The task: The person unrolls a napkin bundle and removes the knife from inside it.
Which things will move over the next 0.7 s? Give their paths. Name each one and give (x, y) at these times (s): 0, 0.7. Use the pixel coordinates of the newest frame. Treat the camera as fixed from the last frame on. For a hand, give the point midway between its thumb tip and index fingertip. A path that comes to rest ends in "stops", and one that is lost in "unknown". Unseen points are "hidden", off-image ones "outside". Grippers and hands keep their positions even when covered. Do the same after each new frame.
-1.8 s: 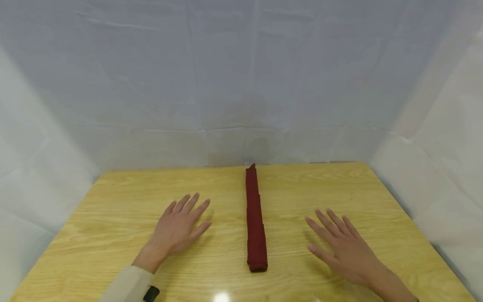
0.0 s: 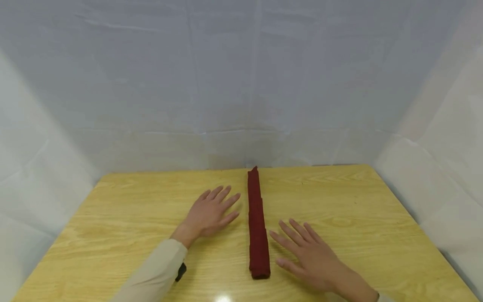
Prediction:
left hand: (233, 203) (244, 202)
right hand: (268, 242) (257, 245)

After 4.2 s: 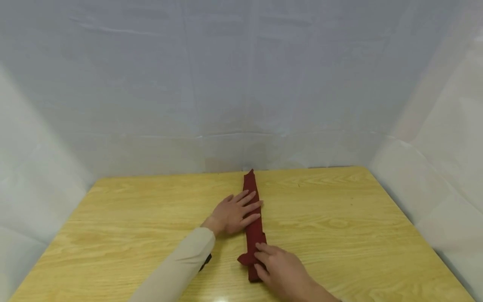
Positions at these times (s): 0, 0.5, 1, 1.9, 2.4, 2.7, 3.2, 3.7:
right hand: (248, 257) (267, 252) (280, 259) (292, 246) (276, 248) (274, 251) (275, 253) unknown

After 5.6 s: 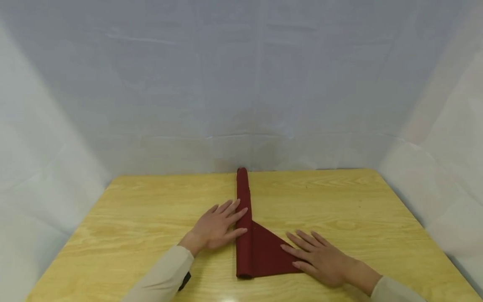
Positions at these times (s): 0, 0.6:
left hand: (240, 217) (256, 216)

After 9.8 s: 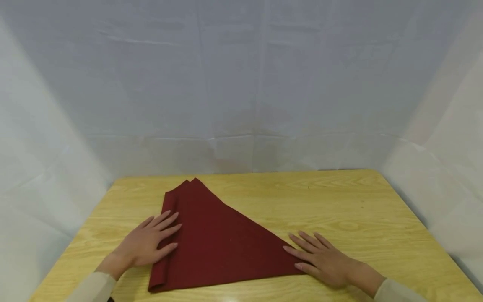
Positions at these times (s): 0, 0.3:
left hand: (177, 232) (166, 232)

